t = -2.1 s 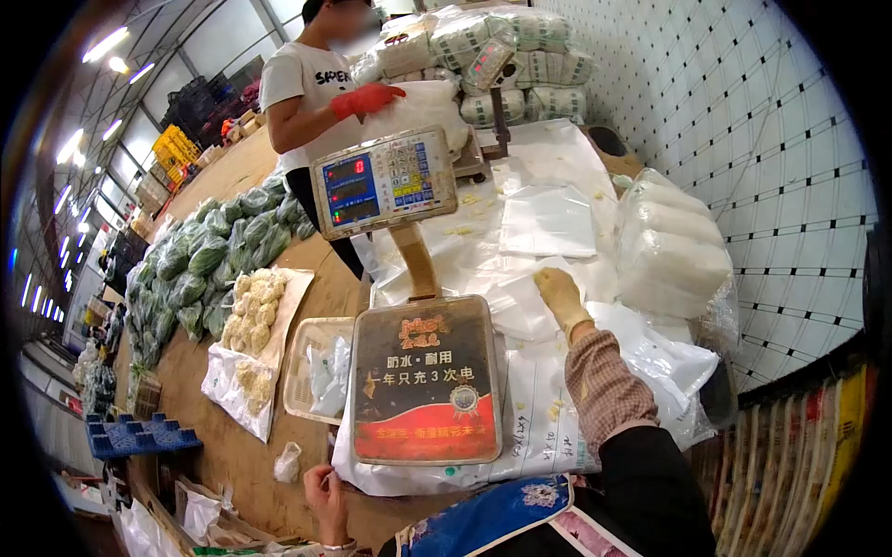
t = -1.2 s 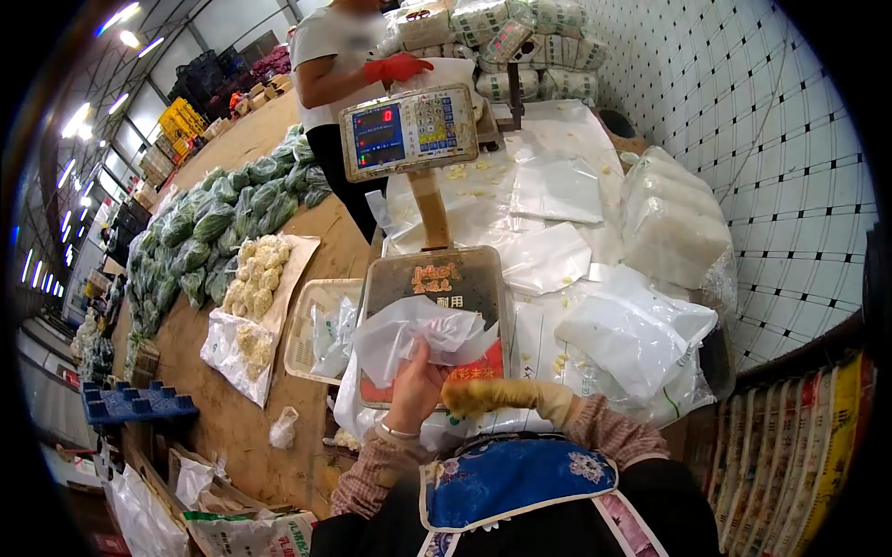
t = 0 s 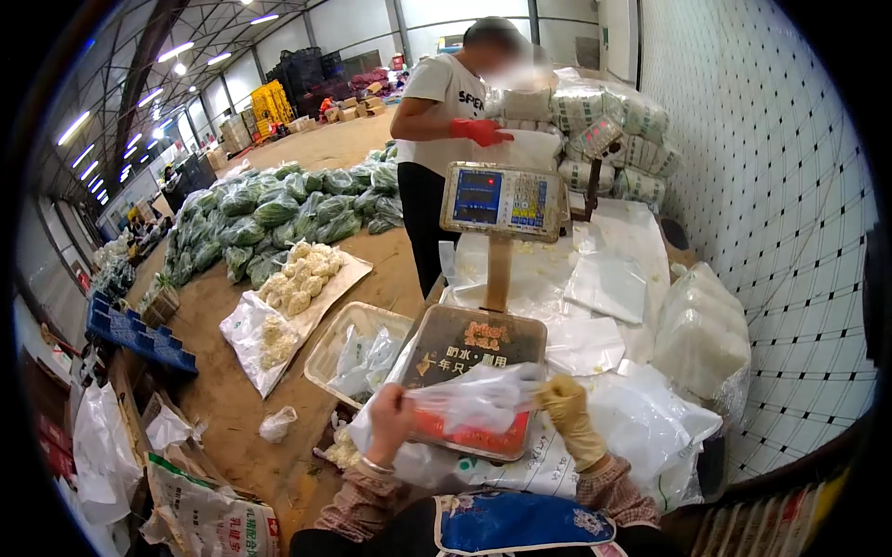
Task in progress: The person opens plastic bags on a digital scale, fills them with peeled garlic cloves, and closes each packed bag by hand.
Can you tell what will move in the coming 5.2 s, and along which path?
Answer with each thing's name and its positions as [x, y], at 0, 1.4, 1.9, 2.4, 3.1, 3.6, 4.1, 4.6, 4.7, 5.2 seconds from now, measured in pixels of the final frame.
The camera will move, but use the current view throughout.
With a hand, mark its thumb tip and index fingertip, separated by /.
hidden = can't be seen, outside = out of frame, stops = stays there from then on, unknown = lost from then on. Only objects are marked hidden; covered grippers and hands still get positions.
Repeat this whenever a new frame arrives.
thin translucent plastic bag: [474, 398] [465, 385] [474, 389] [472, 385] [460, 386] [460, 386] [460, 386] [447, 387] [453, 390] [484, 401]
nearly empty white bag with green print: [649, 423] [649, 423] [649, 423] [649, 423] [627, 378] [609, 398] [598, 338] [584, 358] [563, 350] [501, 320]
left hand: [406, 397]/[402, 397] [384, 371]/[383, 368] [459, 414]/[452, 385] [486, 427]/[487, 405] [561, 457]/[583, 410] [582, 432]/[586, 422] [553, 386]/[561, 385] [431, 386]/[410, 370] [438, 386]/[425, 376] [422, 377]/[433, 376]
right hand: [538, 388]/[547, 396] [565, 367]/[532, 354] [529, 365]/[541, 344] [499, 373]/[505, 364] [678, 393]/[680, 385] [691, 377]/[683, 354] [617, 410]/[617, 391] [668, 367]/[665, 350] [647, 350]/[646, 333] [520, 308]/[521, 279]

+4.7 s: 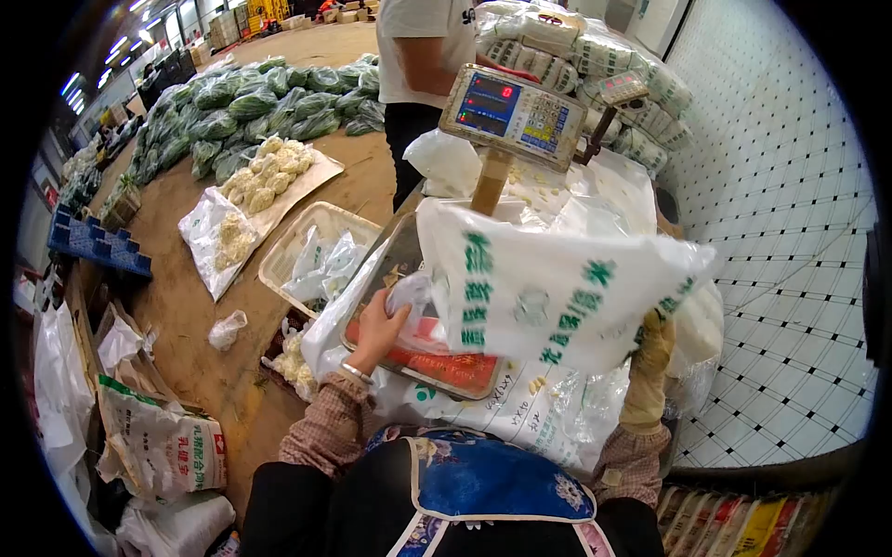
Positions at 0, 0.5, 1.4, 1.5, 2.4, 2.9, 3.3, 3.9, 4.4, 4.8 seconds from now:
thin translucent plastic bag: [415, 309] [447, 326] [444, 336] [445, 333] [445, 315] stops
nearly empty white bag with green print: [551, 290] [488, 242] [473, 259] [471, 243] [494, 233] [331, 150] [321, 220] [374, 254] [374, 254] hidden
full white green-printed bag of peeled garlic: [684, 327] [684, 327] [684, 327] [684, 327] [684, 327] [684, 327] [684, 327] [684, 327] [703, 340] [679, 380]
left hand: [407, 305]/[393, 291] [389, 292]/[401, 292] [384, 300]/[389, 293] [392, 317]/[378, 290] [364, 257]/[369, 247] [296, 225]/[300, 224] [292, 244]/[286, 241] [291, 280]/[281, 264] [365, 330]/[354, 308] [465, 344]/[464, 326]
right hand: [647, 315]/[648, 296] [538, 233]/[544, 199] [515, 236]/[522, 195] [529, 227]/[538, 186] [544, 236]/[557, 202] [598, 287]/[618, 258] [611, 376]/[618, 369] [664, 343]/[670, 339] [677, 327]/[685, 318] [657, 384]/[669, 377]

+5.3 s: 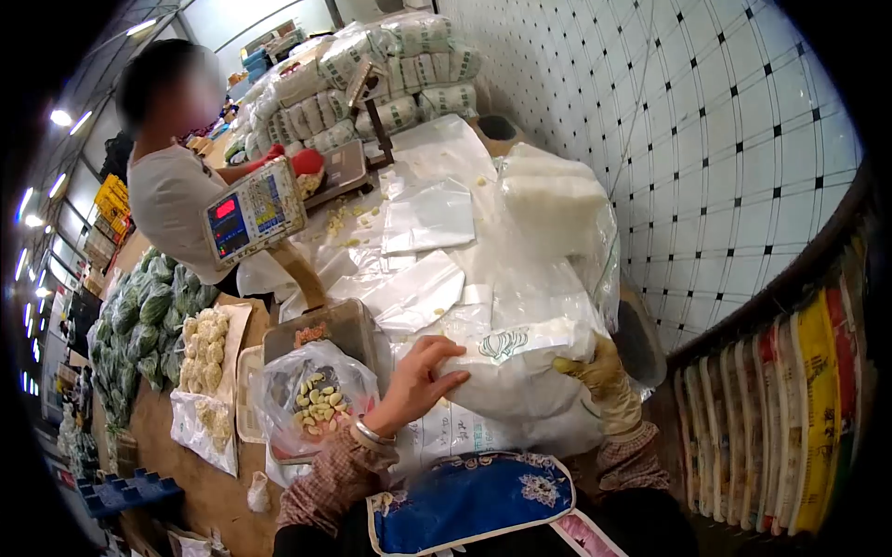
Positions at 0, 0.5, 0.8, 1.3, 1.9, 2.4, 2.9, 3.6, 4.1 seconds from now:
full white green-printed bag of peeled garlic: [519, 370] [521, 393] [506, 394] [525, 403] [519, 404] [520, 398] [511, 396] [513, 401] [512, 387]
left hand: [460, 376]/[461, 349] [471, 423]/[467, 419] [516, 405]/[514, 388] [523, 387]/[522, 380] [509, 389]/[510, 383] [513, 392]/[517, 383] [494, 385]/[492, 381] [503, 393]/[502, 389] [495, 379]/[495, 378]
right hand: [555, 366]/[559, 341] [567, 386]/[568, 381] [539, 384]/[548, 381] [534, 384]/[540, 379] [530, 383]/[542, 382] [527, 369]/[529, 375] [523, 377]/[528, 370] [512, 373]/[515, 379] [534, 352]/[533, 359]

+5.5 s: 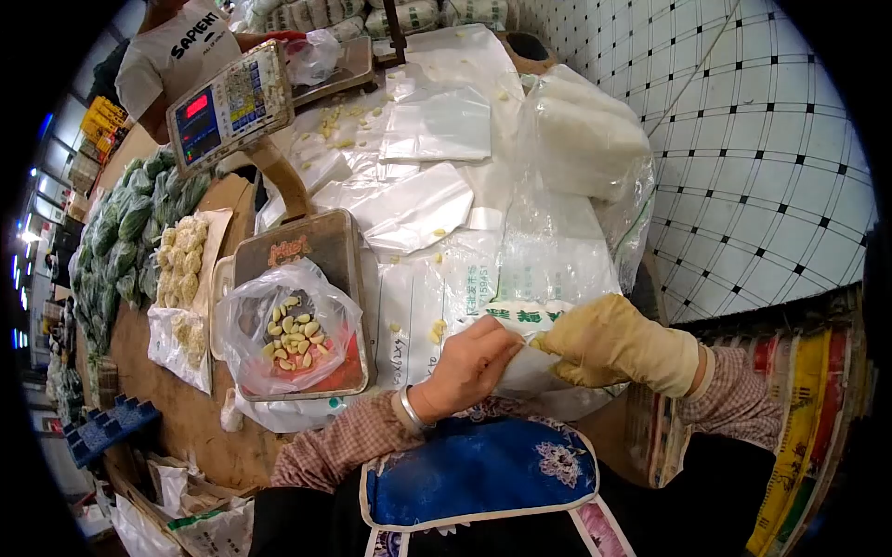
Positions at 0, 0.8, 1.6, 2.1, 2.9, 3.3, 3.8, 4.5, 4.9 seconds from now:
full white green-printed bag of peeled garlic: [530, 345] [541, 336] [547, 341] [549, 334] [544, 330] [540, 342] [536, 349] [546, 350] [559, 345]
left hand: [516, 350]/[518, 344] [520, 343]/[526, 339] [504, 336]/[535, 346] [510, 359]/[551, 362] [506, 391]/[509, 382] [521, 431]/[539, 416] [515, 423]/[535, 400] [470, 380]/[483, 366] [478, 365]/[488, 334]
right hand: [557, 367]/[563, 347] [551, 366]/[574, 349] [575, 382]/[571, 381] [572, 384]/[569, 381] [562, 377]/[573, 369] [562, 371]/[574, 364] [564, 369]/[568, 327] [586, 382]/[586, 332] [503, 372]/[502, 346]

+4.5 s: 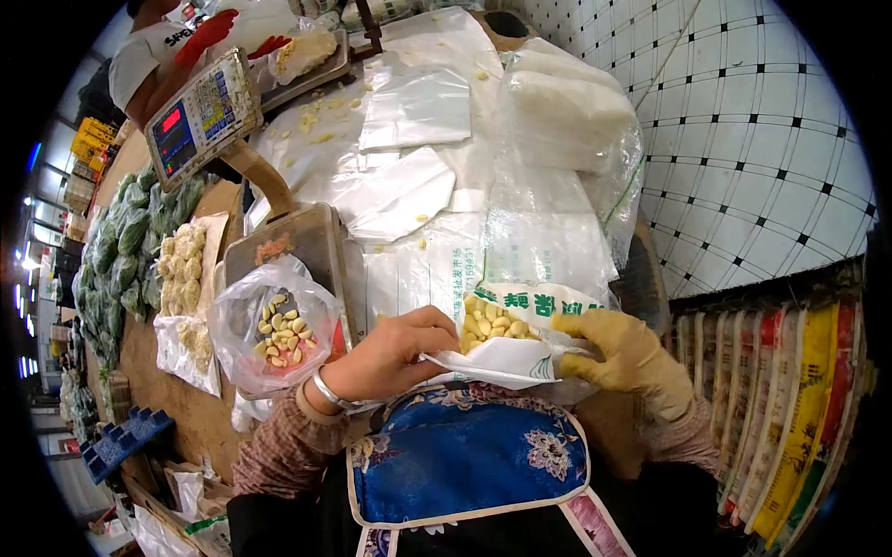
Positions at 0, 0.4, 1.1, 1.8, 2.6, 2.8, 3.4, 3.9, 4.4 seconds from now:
full white green-printed bag of peeled garlic: [523, 334] [534, 328] [530, 337] [506, 331] [543, 334] [542, 333] [497, 327] [429, 346] [295, 375]
small white plastic piece: hidden hidden [684, 263] [382, 322] hidden hidden hidden hidden hidden
left hand: [443, 368]/[456, 353] [450, 353]/[457, 320] [472, 374]/[477, 344] [389, 340]/[389, 323] [185, 304]/[177, 307] [186, 321]/[181, 321] [174, 355]/[179, 340] [390, 407]/[391, 348] [352, 410]/[352, 351]
right hand: [569, 367]/[566, 313] [475, 359]/[473, 331] [761, 256]/[734, 199] [574, 338]/[578, 317] [599, 290]/[612, 280] [600, 295]/[613, 286] [561, 292]/[572, 304] [471, 314]/[496, 325] [194, 336]/[211, 328]

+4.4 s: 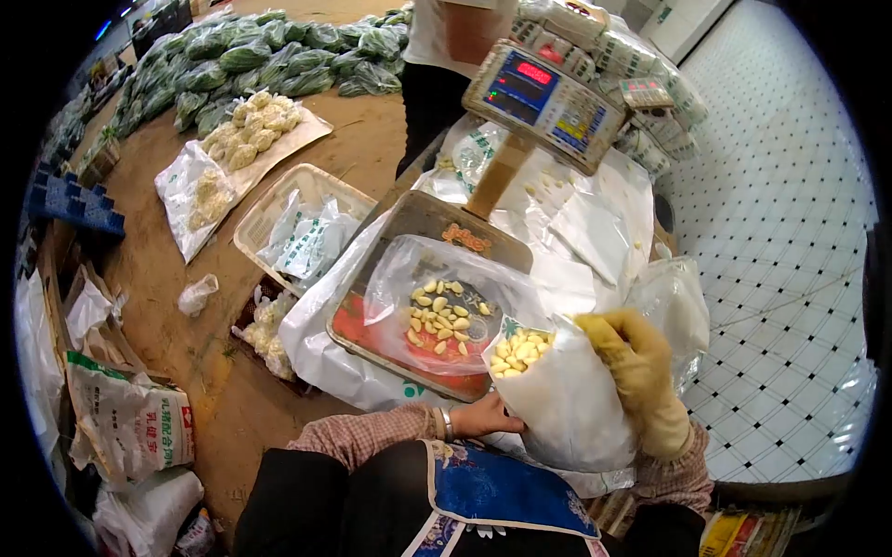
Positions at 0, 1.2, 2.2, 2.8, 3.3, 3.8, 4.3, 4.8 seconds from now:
full white green-printed bag of peeled garlic: [560, 393] [535, 368] [539, 365] [536, 370] [563, 394] [622, 390] [606, 386] [596, 390]
left hand: [523, 434]/[539, 389] [495, 369]/[521, 362] [491, 368]/[514, 358] [495, 380]/[512, 362] [536, 415]/[541, 383] [599, 407]/[604, 363] [519, 293]/[512, 292] [488, 283]/[484, 278]
right hand: [594, 326]/[589, 327] [494, 261]/[487, 264] [502, 261]/[495, 262] [525, 273]/[514, 271] [614, 366]/[619, 340] [667, 388]/[670, 383] [665, 383]/[668, 376] [636, 381]/[639, 365]

